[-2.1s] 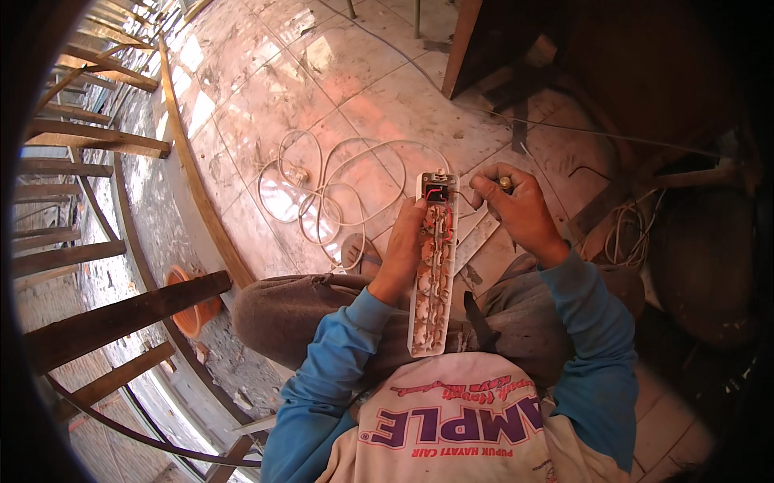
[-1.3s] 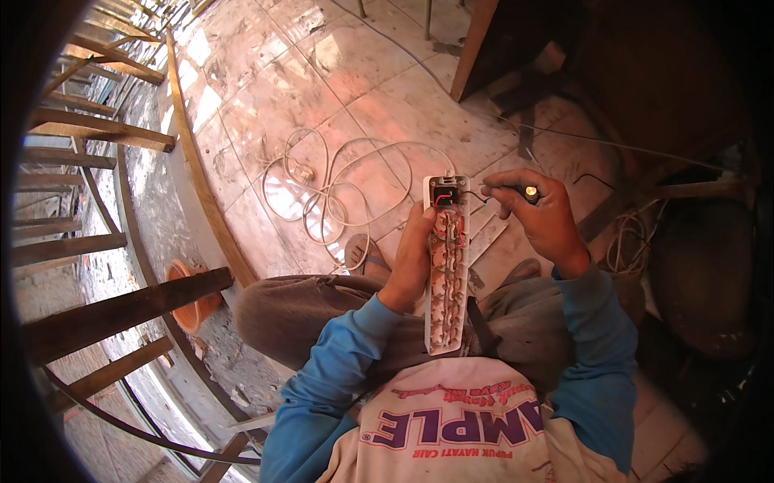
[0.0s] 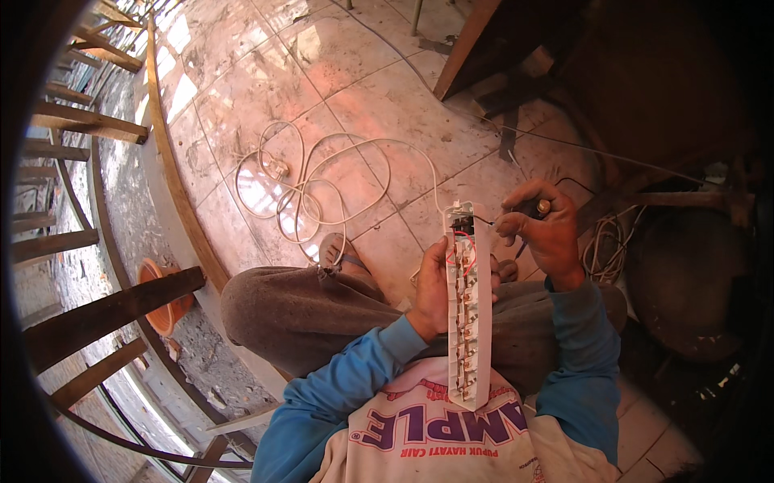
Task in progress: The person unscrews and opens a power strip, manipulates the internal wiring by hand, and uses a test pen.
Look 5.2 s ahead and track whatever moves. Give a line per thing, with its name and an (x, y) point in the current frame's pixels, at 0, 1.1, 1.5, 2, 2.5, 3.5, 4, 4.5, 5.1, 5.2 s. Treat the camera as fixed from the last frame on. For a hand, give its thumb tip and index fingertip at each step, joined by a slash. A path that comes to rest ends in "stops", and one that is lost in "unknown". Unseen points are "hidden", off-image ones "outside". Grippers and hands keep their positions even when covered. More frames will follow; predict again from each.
test pen screwdriver with brass cap: (536, 216) (522, 231) (513, 232) (530, 228) (519, 226) (508, 226) (517, 225) (515, 220) (500, 232) (499, 232)
left hand: (441, 237)/(486, 249) (434, 238)/(476, 243) (439, 241)/(465, 236) (460, 245)/(480, 238) (461, 243)/(476, 231) (452, 243)/(469, 233) (452, 241)/(468, 235) stops
right hand: (500, 221)/(505, 203) (494, 231)/(501, 224) (481, 240)/(491, 221) (505, 240)/(507, 225) (498, 230)/(500, 222) (488, 224)/(493, 223) (487, 233)/(487, 222) (486, 230)/(487, 225) (486, 222)/(490, 217) (486, 222)/(490, 217)

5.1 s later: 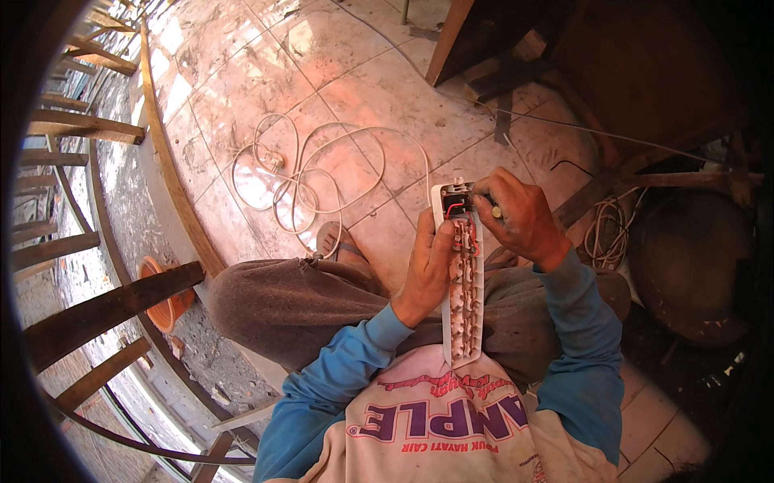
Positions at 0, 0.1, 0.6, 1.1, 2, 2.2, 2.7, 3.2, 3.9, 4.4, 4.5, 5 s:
opened white power strip: (462, 273) (461, 273) (469, 269) (455, 233) (446, 242) (445, 240) (442, 224) (442, 223) (437, 229) (438, 231) (437, 232) (441, 237)
test pen screwdriver with brass cap: (493, 209) (492, 209) (509, 200) (523, 202) (524, 210) (520, 212) (522, 198) (524, 216) (502, 195) stops
left hand: (445, 223)/(457, 215) (445, 223)/(456, 215) (461, 225)/(464, 205) (456, 213)/(450, 179) (457, 205)/(463, 184) (458, 206)/(463, 182) (468, 223)/(460, 173) (464, 225)/(457, 173) (434, 188)/(446, 176) (425, 183)/(442, 175) (426, 182)/(443, 176) (434, 188)/(446, 176)
right hand: (479, 198)/(482, 193) (479, 198)/(482, 194) (489, 192)/(494, 191) (490, 200)/(496, 189) (500, 199)/(507, 192) (498, 199)/(504, 192) (496, 198)/(492, 195) (496, 194)/(491, 197) (473, 187)/(477, 175) (480, 186)/(482, 177) (479, 187)/(479, 177) (485, 188)/(485, 177)

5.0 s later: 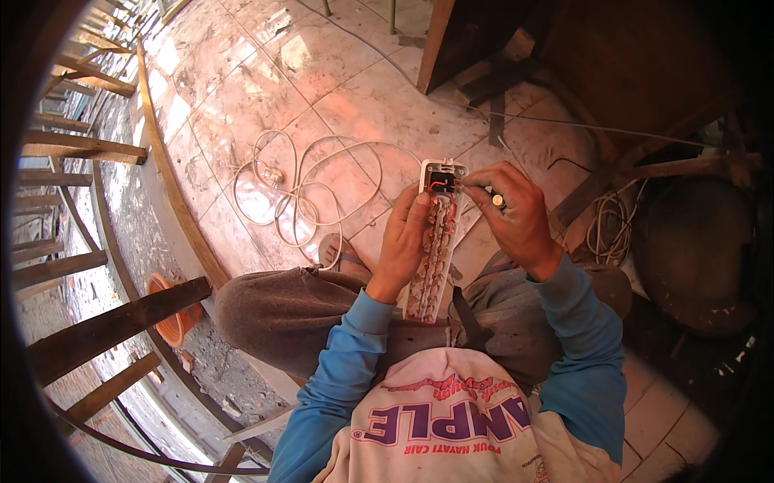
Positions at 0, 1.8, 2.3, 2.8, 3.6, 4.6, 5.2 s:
opened white power strip: (434, 243) (391, 234) (392, 233) (388, 234) (382, 224) (398, 218) (410, 209)
test pen screwdriver with brass cap: (495, 199) (531, 200) (524, 202) (522, 199) (509, 198) (498, 193) (502, 188)
left hand: (424, 195)/(437, 183) (432, 193)/(441, 190) (433, 194)/(444, 193) (433, 193)/(443, 192) (418, 179)/(425, 176) (422, 164)/(427, 161) (428, 172)/(428, 156)
right hand: (473, 193)/(473, 181) (502, 174)/(507, 177) (501, 164)/(495, 171) (490, 173)/(488, 173) (473, 189)/(469, 188) (468, 189)/(474, 191) (476, 188)/(483, 191)

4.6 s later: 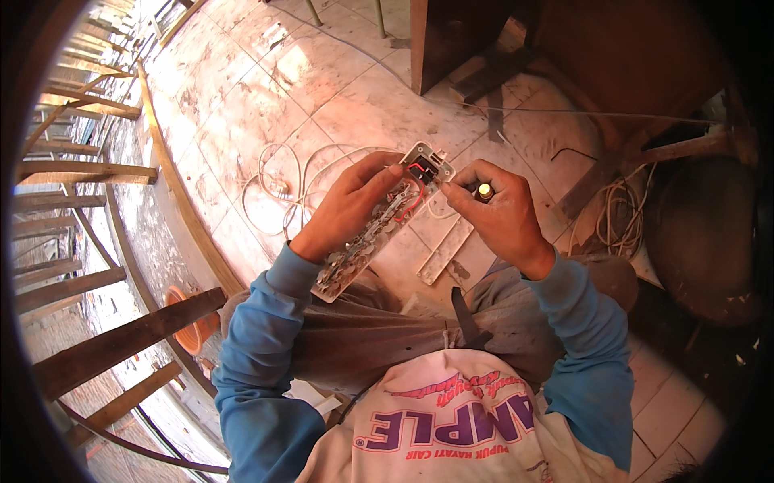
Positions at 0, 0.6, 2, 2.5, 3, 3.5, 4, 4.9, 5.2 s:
opened white power strip: (385, 223) (396, 214) (396, 227) (397, 229) (402, 233) (401, 240) (400, 243) (398, 250) (400, 255)
left hand: (402, 169)/(411, 165) (409, 177)/(412, 160) (415, 181)/(415, 166) (420, 186)/(420, 170) (419, 191)/(419, 173) (423, 196)/(423, 179) (423, 196)/(417, 178) (438, 210)/(425, 190) (446, 218)/(427, 200)
right hand: (451, 190)/(459, 192) (459, 188)/(468, 191) (453, 186)/(462, 179) (447, 195)/(446, 173) (451, 195)/(454, 169) (449, 202)/(445, 180) (448, 198)/(450, 177) (448, 193)/(448, 177) (444, 197)/(444, 182)

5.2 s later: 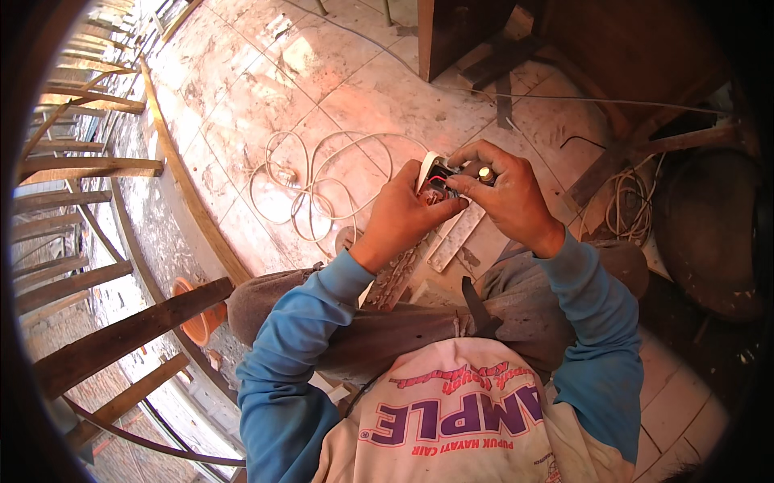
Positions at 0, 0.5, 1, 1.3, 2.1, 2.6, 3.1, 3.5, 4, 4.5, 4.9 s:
opened white power strip: (411, 239) (411, 240) (411, 241) (409, 238) (416, 224) (418, 225) (423, 239) (436, 259) (442, 269) stops
test pen screwdriver with brass cap: (484, 175) (471, 188) (471, 181) (471, 176) (483, 159) (481, 155) (477, 150) (475, 168) (474, 187) stops
left hand: (457, 202)/(438, 183) (457, 199)/(426, 187) (453, 201)/(422, 187) (459, 202)/(443, 183) (432, 167)/(453, 169) (427, 166)/(444, 172) (432, 174)/(449, 177) (432, 188)/(455, 198) (440, 205)/(454, 208) (447, 203)/(447, 187) (444, 202)/(444, 194)
right hand: (456, 180)/(456, 164) (462, 184)/(459, 176) (453, 183)/(458, 177) (453, 171)/(460, 163) (462, 160)/(467, 149) (461, 156)/(466, 147) (460, 154)/(463, 145) (462, 178)/(463, 169) (459, 194)/(462, 183) (452, 198)/(455, 186) (447, 197)/(450, 187)

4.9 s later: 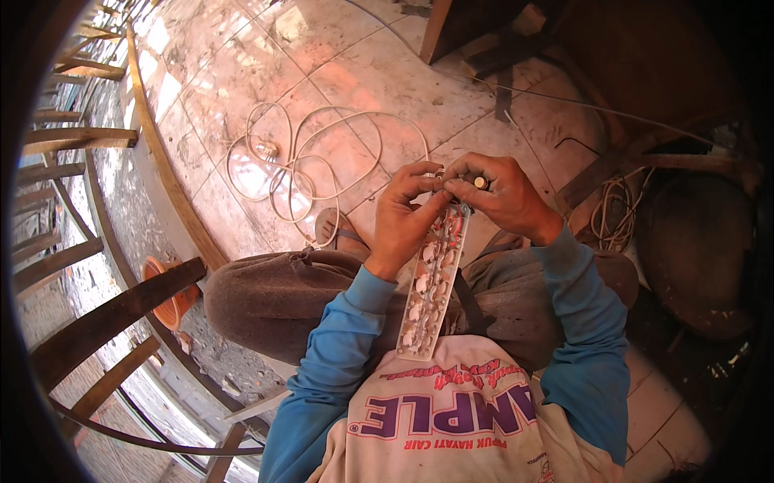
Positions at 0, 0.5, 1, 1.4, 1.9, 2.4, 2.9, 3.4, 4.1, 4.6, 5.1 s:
opened white power strip: (434, 268) (431, 265) (430, 273) (415, 283) (416, 284) (413, 272) (415, 271) (413, 270) (416, 274) stops
test pen screwdriver with brass cap: (480, 182) (483, 198) (476, 199) (475, 206) (483, 207) (471, 213) (477, 202) (478, 202) (476, 197) stops
left hand: (446, 196)/(447, 187) (433, 185)/(435, 174) (436, 185)/(441, 180) (435, 191)/(441, 190) (440, 196)/(446, 191) (430, 188)/(434, 183) (430, 188)/(435, 181) (429, 187)/(432, 177) (430, 187)/(435, 179) (429, 188)/(432, 180) (428, 192)/(427, 183)
right hand: (453, 192)/(456, 181) (460, 207)/(469, 191) (463, 202)/(462, 191) (462, 212)/(462, 198) (465, 209)/(468, 199) (453, 205)/(457, 195) (459, 203)/(462, 192) (459, 201)/(459, 188) (462, 200)/(464, 186) (462, 195)/(463, 186) (459, 196)/(457, 187)

